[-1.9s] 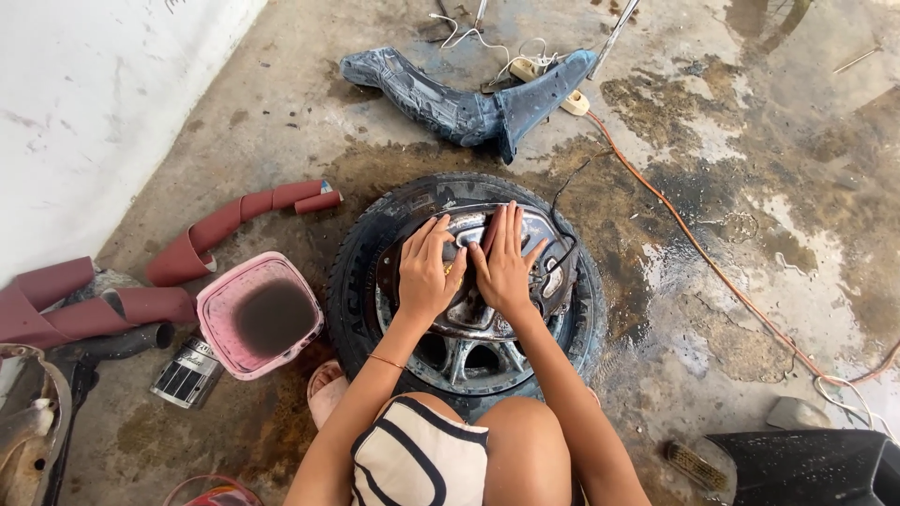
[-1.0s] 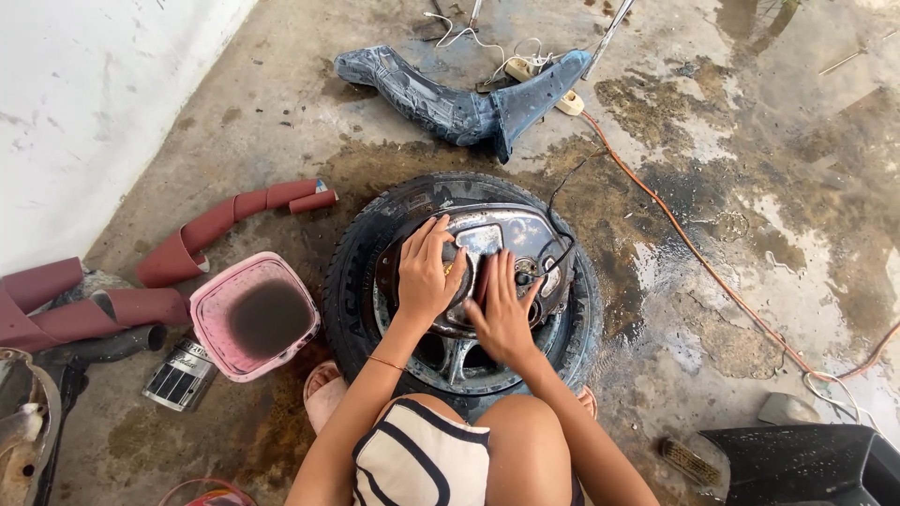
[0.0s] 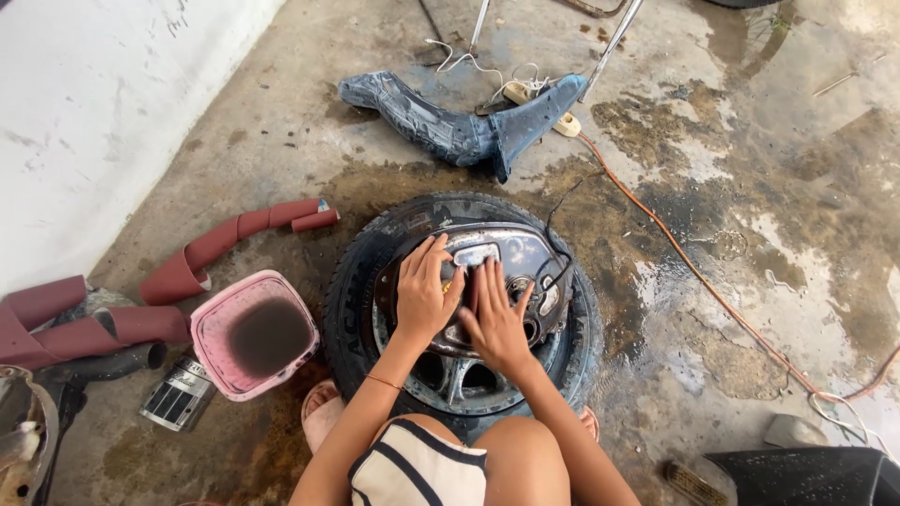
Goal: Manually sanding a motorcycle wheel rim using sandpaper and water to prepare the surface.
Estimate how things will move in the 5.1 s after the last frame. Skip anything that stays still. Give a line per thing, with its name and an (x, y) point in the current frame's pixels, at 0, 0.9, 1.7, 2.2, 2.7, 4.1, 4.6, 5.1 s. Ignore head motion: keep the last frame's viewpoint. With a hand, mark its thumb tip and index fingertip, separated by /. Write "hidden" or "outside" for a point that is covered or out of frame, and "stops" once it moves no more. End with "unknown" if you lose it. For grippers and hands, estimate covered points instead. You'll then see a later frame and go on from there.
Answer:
folded dark red sandpaper piece: (478, 288) (482, 249) (481, 252) (476, 297) (476, 299) (481, 291) (465, 254) (474, 300)
right hand: (459, 308)/(479, 265) (472, 268)/(485, 231) (472, 268)/(480, 231) (470, 314)/(472, 276) (471, 316)/(469, 279) (480, 311)/(471, 277) (465, 273)/(462, 237) (470, 315)/(465, 280)

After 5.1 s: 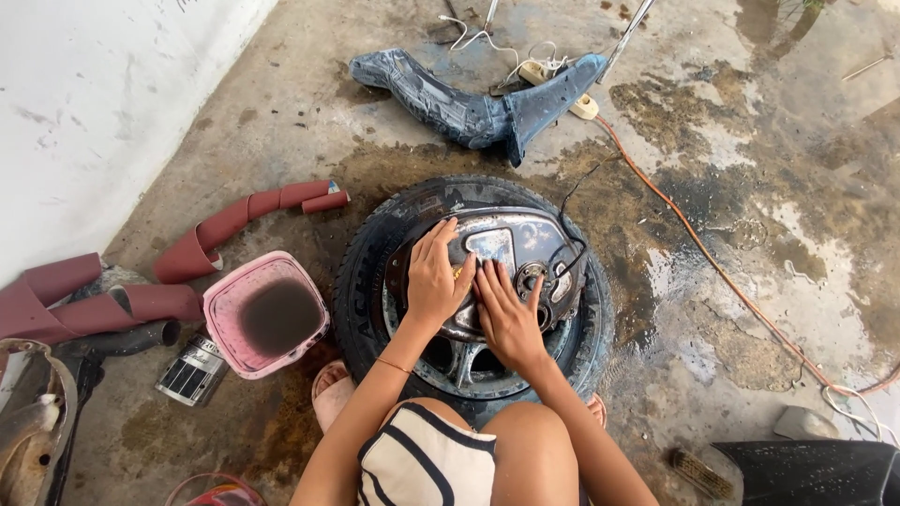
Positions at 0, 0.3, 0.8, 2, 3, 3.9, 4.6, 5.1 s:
folded dark red sandpaper piece: (484, 288) (473, 242) (488, 296) (500, 246) (502, 265) (488, 286) (485, 315) (502, 308)
right hand: (479, 303)/(475, 268) (473, 261)/(464, 225) (484, 311)/(480, 276) (477, 265)/(505, 226) (481, 275)/(511, 240) (463, 307)/(491, 259) (464, 346)/(483, 292) (479, 335)/(505, 286)

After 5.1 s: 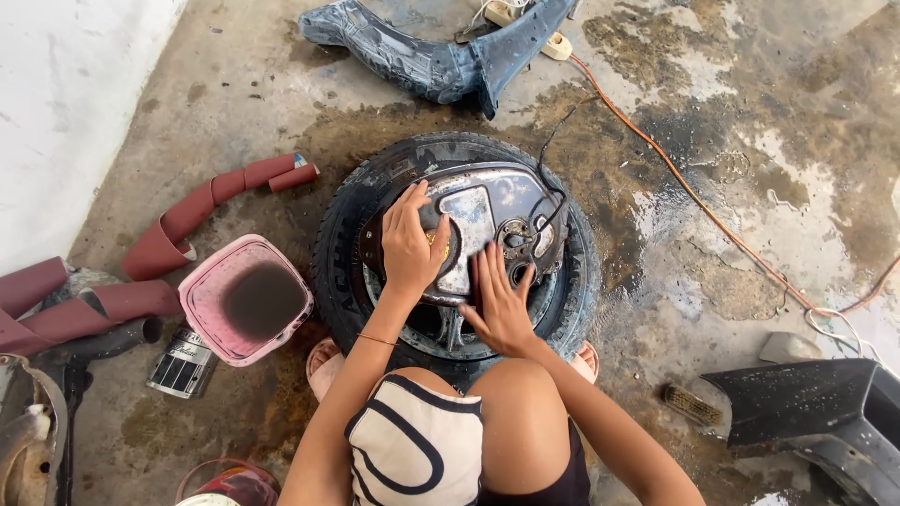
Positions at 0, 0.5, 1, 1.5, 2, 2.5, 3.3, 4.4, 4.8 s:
folded dark red sandpaper piece: (480, 275) (479, 230) (471, 228) (484, 282) (468, 243) (447, 212) (456, 198) (476, 285) (478, 228)
left hand: (446, 214)/(432, 206) (448, 214)/(433, 204) (449, 214)/(432, 204) (449, 216)/(433, 207) (451, 215)/(436, 207) (458, 231)/(435, 206) (457, 225)/(435, 208) (458, 220)/(436, 207) (456, 217)/(435, 207)
right hand: (458, 304)/(481, 253) (450, 261)/(481, 209) (444, 262)/(472, 205) (461, 316)/(481, 260) (443, 291)/(461, 226) (449, 242)/(438, 201) (449, 223)/(453, 180) (459, 309)/(477, 258) (454, 256)/(481, 207)

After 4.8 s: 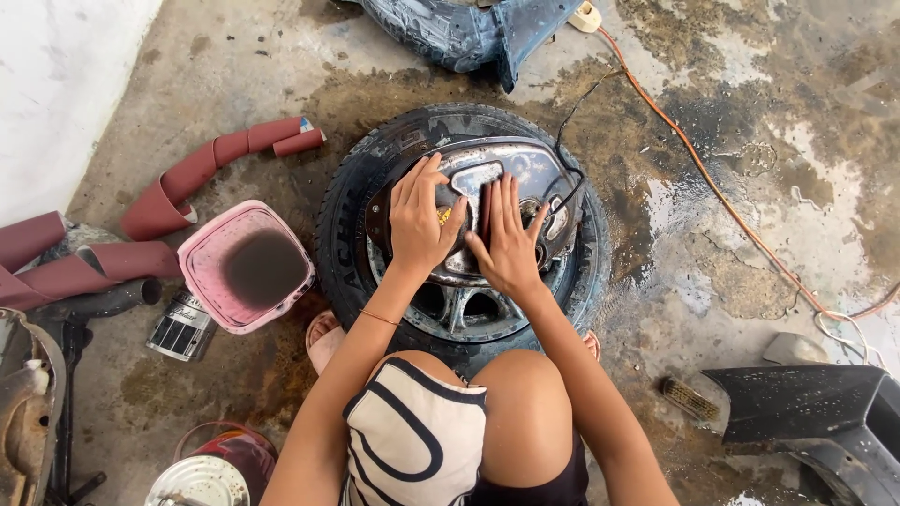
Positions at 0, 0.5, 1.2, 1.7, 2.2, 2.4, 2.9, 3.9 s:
folded dark red sandpaper piece: (489, 207) (481, 200) (472, 208) (482, 267) (481, 184) (490, 255) (491, 215) (486, 183)
left hand: (469, 196)/(447, 184) (475, 198)/(449, 180) (480, 212)/(446, 175) stops
right hand: (463, 235)/(493, 184) (458, 234)/(482, 178) (458, 247)/(468, 188) (471, 297)/(477, 245) (466, 213)/(482, 162) (469, 279)/(488, 226) (499, 197)/(507, 174) (460, 216)/(488, 162)

